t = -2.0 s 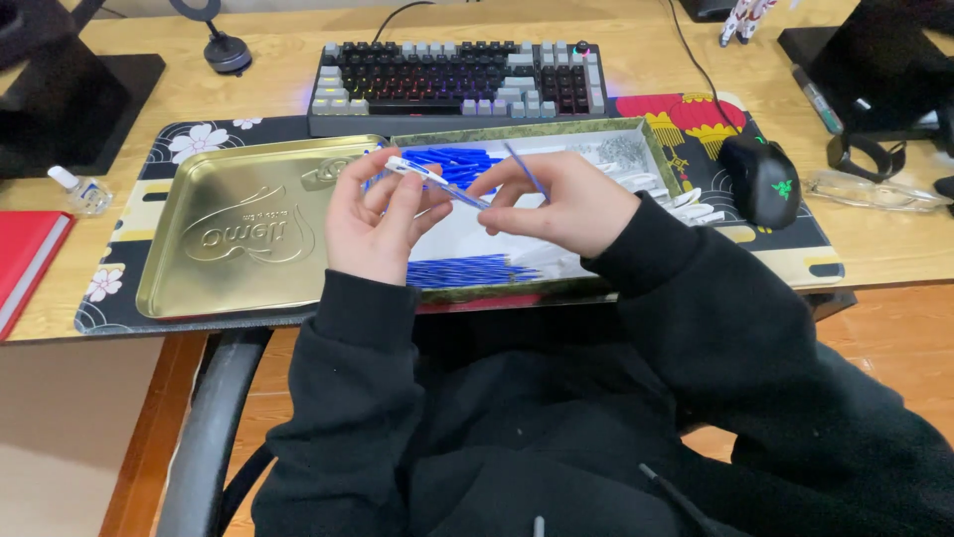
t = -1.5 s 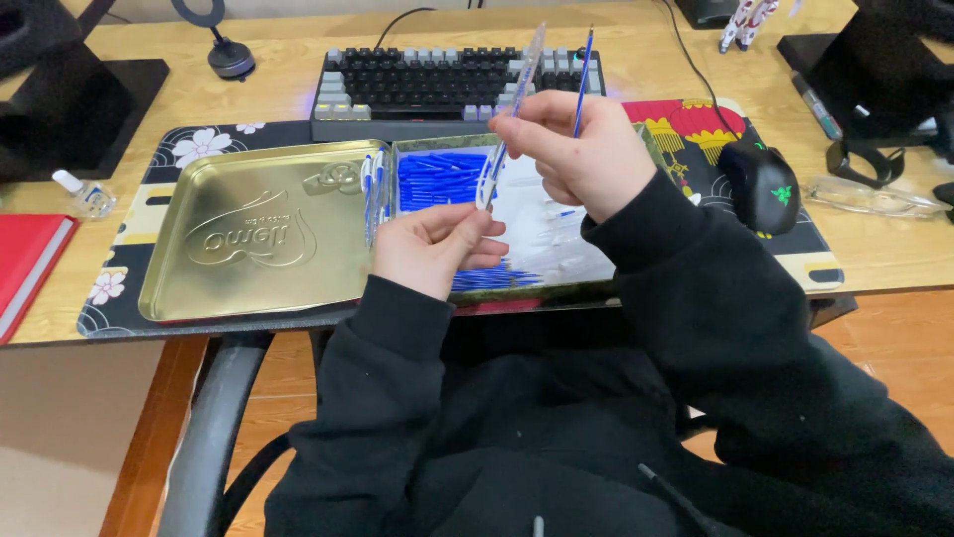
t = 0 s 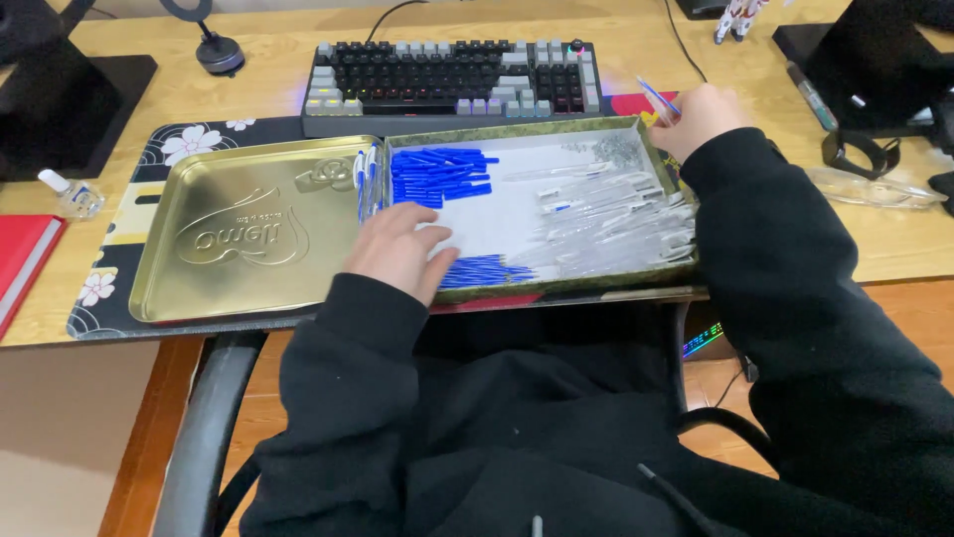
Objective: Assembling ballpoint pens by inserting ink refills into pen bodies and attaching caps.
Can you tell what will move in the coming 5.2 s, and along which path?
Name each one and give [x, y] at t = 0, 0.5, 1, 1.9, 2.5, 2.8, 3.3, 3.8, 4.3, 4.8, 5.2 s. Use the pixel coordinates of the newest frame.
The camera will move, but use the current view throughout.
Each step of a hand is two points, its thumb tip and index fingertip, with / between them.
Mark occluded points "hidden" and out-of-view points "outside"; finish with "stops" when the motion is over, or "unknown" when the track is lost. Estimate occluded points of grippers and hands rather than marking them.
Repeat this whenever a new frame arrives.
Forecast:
blue ink refill: [659, 98] [625, 110] [616, 117] [628, 180] [655, 190] [656, 187] [643, 136] [639, 121] [650, 86] [658, 93] [687, 90]
clear pen barrel with white clip: [656, 103] [624, 109] [625, 116] [635, 228] [628, 236] [628, 236] hidden hidden hidden hidden hidden
blue ink refill: [465, 260] [495, 267] hidden hidden hidden hidden hidden hidden hidden hidden hidden
clear pen barrel with white clip: [359, 189] [359, 189] [359, 189] [359, 189] [359, 189] [359, 189] [359, 189] [359, 189] [354, 188] [337, 209] [323, 205]
blue pen plunger cap: [361, 154] [361, 154] [361, 154] [361, 154] [361, 154] [361, 154] [361, 154] [361, 154] [348, 151] [334, 184] [323, 170]
left hand: [453, 250]/[446, 236] [503, 298]/[492, 256] [491, 295]/[471, 274] [485, 298]/[473, 264] [489, 299]/[475, 263] [485, 293]/[475, 255] [340, 225]/[334, 224] [360, 235]/[358, 220] [361, 234]/[360, 218] [354, 230]/[349, 230] [327, 238]/[300, 194]
right hand: [647, 127]/[667, 140] [619, 137]/[642, 150] [622, 145]/[644, 146] [613, 227]/[618, 214] [642, 241]/[635, 229] [645, 235]/[638, 228] [636, 166]/[614, 165] [632, 160]/[609, 143] [636, 118]/[624, 155] [646, 130]/[649, 174] [637, 128]/[618, 150]

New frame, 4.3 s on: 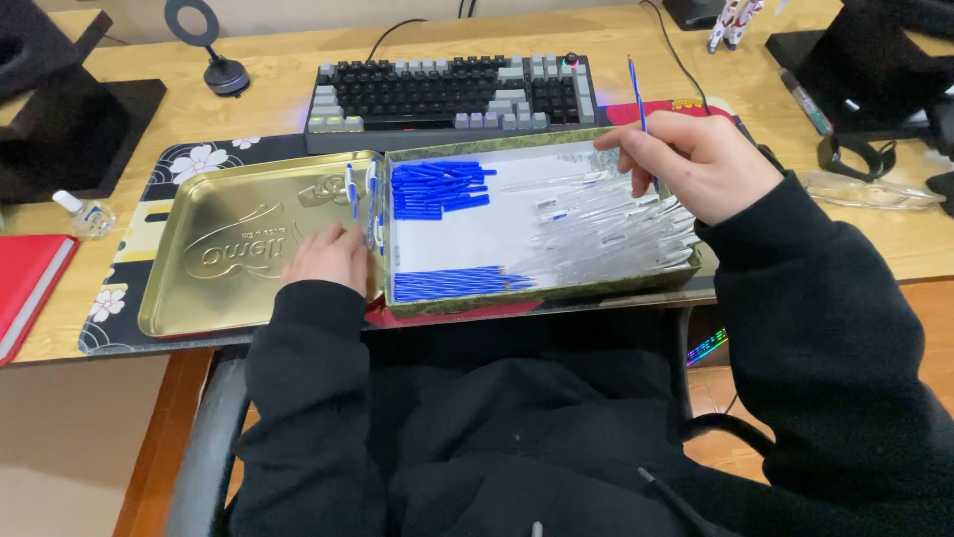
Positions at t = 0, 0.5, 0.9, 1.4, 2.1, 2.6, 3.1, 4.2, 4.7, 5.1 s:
blue ink refill: [638, 98] [646, 105] [674, 101] [606, 224] [585, 224] [593, 198] [629, 150] [604, 73] [481, 105] [465, 128]
clear pen barrel with white clip: [353, 203] [336, 223] [324, 220] [461, 195] [498, 231] [508, 232] [506, 240] [527, 269] [530, 264] [522, 254]
blue pen plunger cap: [349, 167] [335, 199] [324, 186] [486, 141] [447, 160] [482, 190] [507, 177] [533, 162] [460, 146] [466, 166]
blue ink refill: hidden hidden [325, 233] [458, 210] [513, 254] [522, 251] [508, 268] [533, 289] [537, 287] [533, 277]
left hand: [363, 247]/[363, 232] [356, 244]/[351, 244] [330, 251]/[304, 210] [455, 204]/[465, 194] [484, 215]/[481, 208] [509, 233]/[493, 206] [519, 235]/[502, 207] [535, 253]/[546, 246] [537, 249]/[552, 242] [534, 239]/[535, 220]
right hand: [625, 130]/[615, 165] [635, 141]/[641, 182] [627, 139]/[610, 161] [531, 219]/[509, 214] [518, 214]/[496, 206] [531, 195]/[510, 208] [604, 136]/[563, 179] [540, 112]/[515, 140] [478, 143]/[481, 148] [477, 153]/[474, 152]

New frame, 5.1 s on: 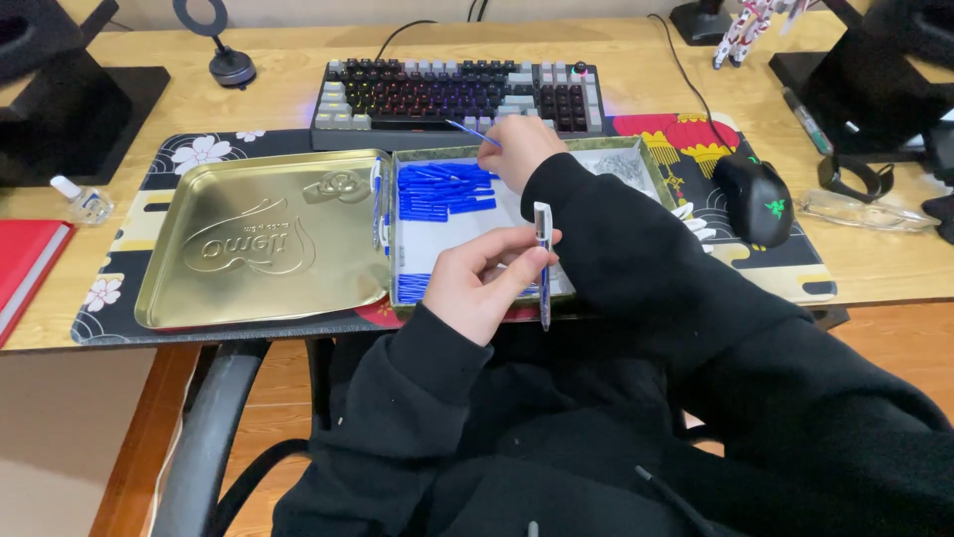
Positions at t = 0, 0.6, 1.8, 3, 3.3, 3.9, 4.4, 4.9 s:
blue ink refill: [474, 133] [464, 148] [545, 110] [604, 47] [630, 86] [629, 126] [626, 100] [632, 187]
clear pen barrel with white clip: [544, 265] [541, 267] [496, 143] [594, 91] [634, 95] [632, 126] [633, 103] [647, 210]
blue ink refill: [544, 286] [541, 287] [480, 175] [482, 172] [466, 266] [497, 279] hidden hidden
left hand: [547, 249]/[548, 230] [538, 248]/[547, 229] [455, 211]/[460, 207] [447, 219]/[453, 216] [439, 266]/[440, 271] [507, 296]/[487, 287] [503, 304]/[480, 282] [498, 304]/[481, 277]
right hand: [485, 158]/[482, 157] [478, 169]/[473, 172] [499, 137]/[489, 140] [540, 84]/[541, 83] [632, 114]/[646, 132] [631, 146]/[651, 158] [613, 101]/[639, 140] [624, 212]/[629, 203]

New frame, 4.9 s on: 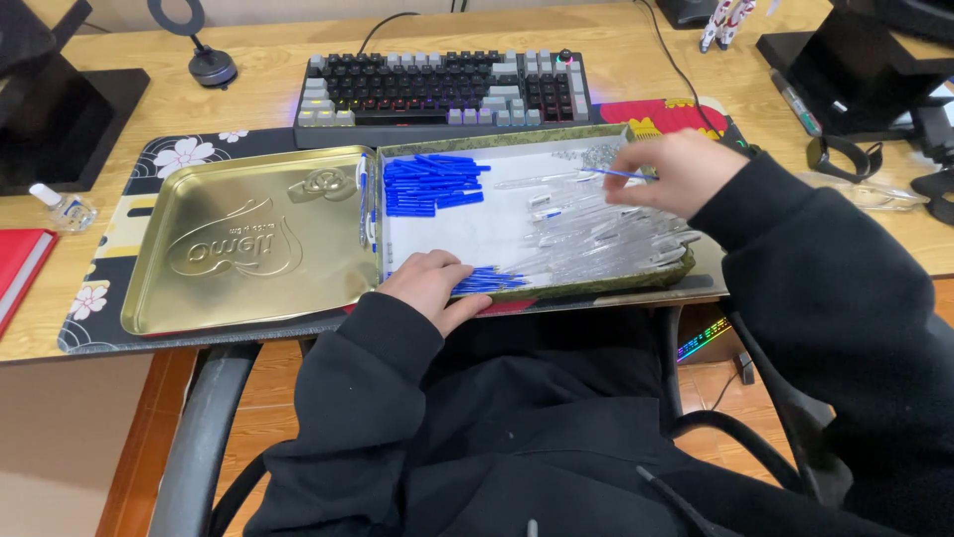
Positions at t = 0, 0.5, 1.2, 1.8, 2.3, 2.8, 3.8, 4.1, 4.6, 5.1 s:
blue ink refill: [617, 175] [637, 192] [633, 187] [636, 173] [621, 137] [610, 140] [600, 147] [624, 118] [619, 145] [563, 215]
clear pen barrel with white clip: [634, 197] [648, 226] hidden hidden hidden hidden hidden hidden hidden hidden
clear pen barrel with white clip: [362, 194] [362, 194] [362, 194] [362, 194] [367, 194] [336, 199] [307, 210] [424, 125] [580, 195] [532, 257]
blue pen plunger cap: hidden [364, 158] [364, 158] [364, 158] [366, 159] [322, 160] [326, 165] [467, 59] [603, 120] [538, 190]
blue ink refill: hidden hidden hidden hidden hidden [341, 214] [299, 224] [367, 224] [562, 224] [515, 290]
left hand: [487, 296]/[470, 271] [484, 299]/[471, 271] [457, 269]/[450, 241] [331, 242]/[298, 237] [376, 246]/[371, 219] [357, 237]/[340, 233] [286, 245]/[282, 247] [372, 198]/[369, 184] [545, 276]/[548, 275] [518, 237]/[544, 244]
right hand: [610, 199]/[615, 190] [620, 211]/[622, 210] [629, 199]/[629, 193] [621, 182]/[628, 178] [617, 144]/[610, 159] [601, 142]/[594, 179] [600, 153]/[588, 176] [612, 131]/[589, 128] [579, 179]/[578, 165] [544, 221]/[515, 221]

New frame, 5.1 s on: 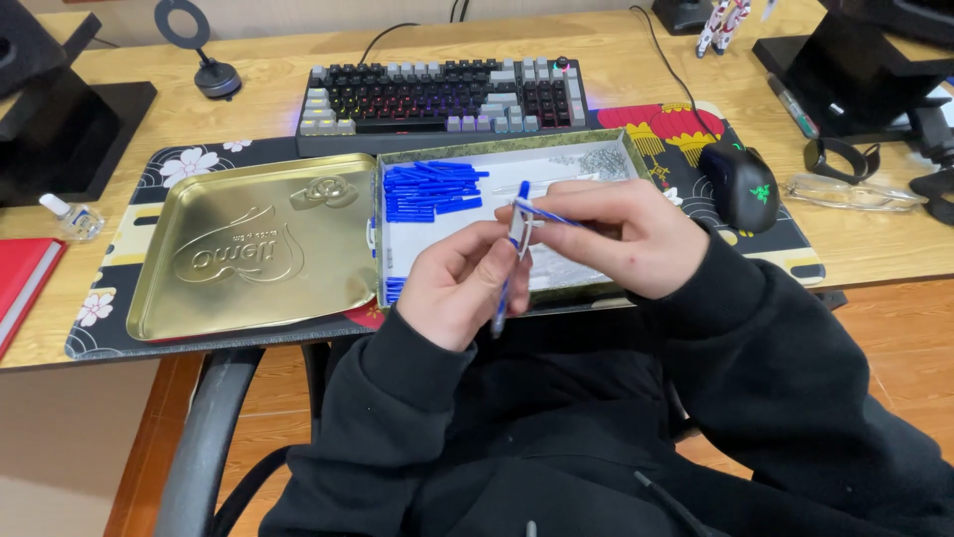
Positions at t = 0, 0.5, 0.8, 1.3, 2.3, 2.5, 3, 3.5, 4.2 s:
blue ink refill: [552, 216] [588, 214] [574, 233] [592, 179] [633, 152] [614, 111] [475, 115] [464, 140] [447, 151]
clear pen barrel with white clip: [513, 257] [502, 242] [497, 230] [517, 247] [547, 298] [552, 308] stops
blue pen plunger cap: [523, 191] [460, 179] [438, 182] [481, 199] [560, 210] [527, 147] [468, 149] [467, 170] [458, 177]
blue ink refill: [505, 291] [513, 260] [515, 245] [528, 265] [541, 322] [544, 331] [536, 331] stops
left hand: [509, 238]/[535, 245] [485, 213]/[490, 198] [472, 211]/[470, 198] [515, 236]/[504, 206] [562, 280]/[562, 261] [569, 293]/[577, 275] [562, 295]/[576, 279] [567, 298]/[572, 275] [564, 293]/[568, 269]
right hand: [532, 222]/[505, 222] [531, 211]/[506, 205] [512, 222]/[492, 214] [542, 185]/[520, 215] [569, 163]/[549, 175] [548, 141]/[539, 142] [488, 135]/[490, 146] [480, 157]/[473, 155] [471, 162]/[467, 153]

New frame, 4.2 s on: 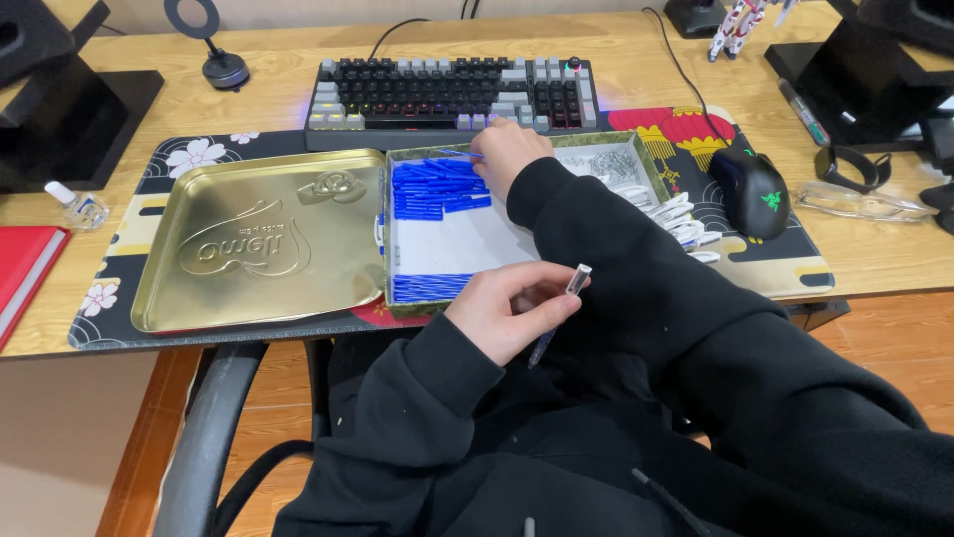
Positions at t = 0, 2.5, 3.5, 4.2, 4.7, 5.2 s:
blue ink refill: [458, 152] hidden [719, 9] [604, 94] [650, 90] [632, 120]
clear pen barrel with white clip: [559, 313] [460, 251] [609, 30] [559, 104] [648, 90] [627, 118]
blue ink refill: [544, 340] [469, 266] [530, 175] [490, 169] [479, 269] [495, 275]
left hand: [577, 299]/[580, 275] [433, 202]/[441, 191] [501, 239]/[511, 228] [466, 227]/[475, 216] [449, 268]/[446, 271] [502, 288]/[484, 282]

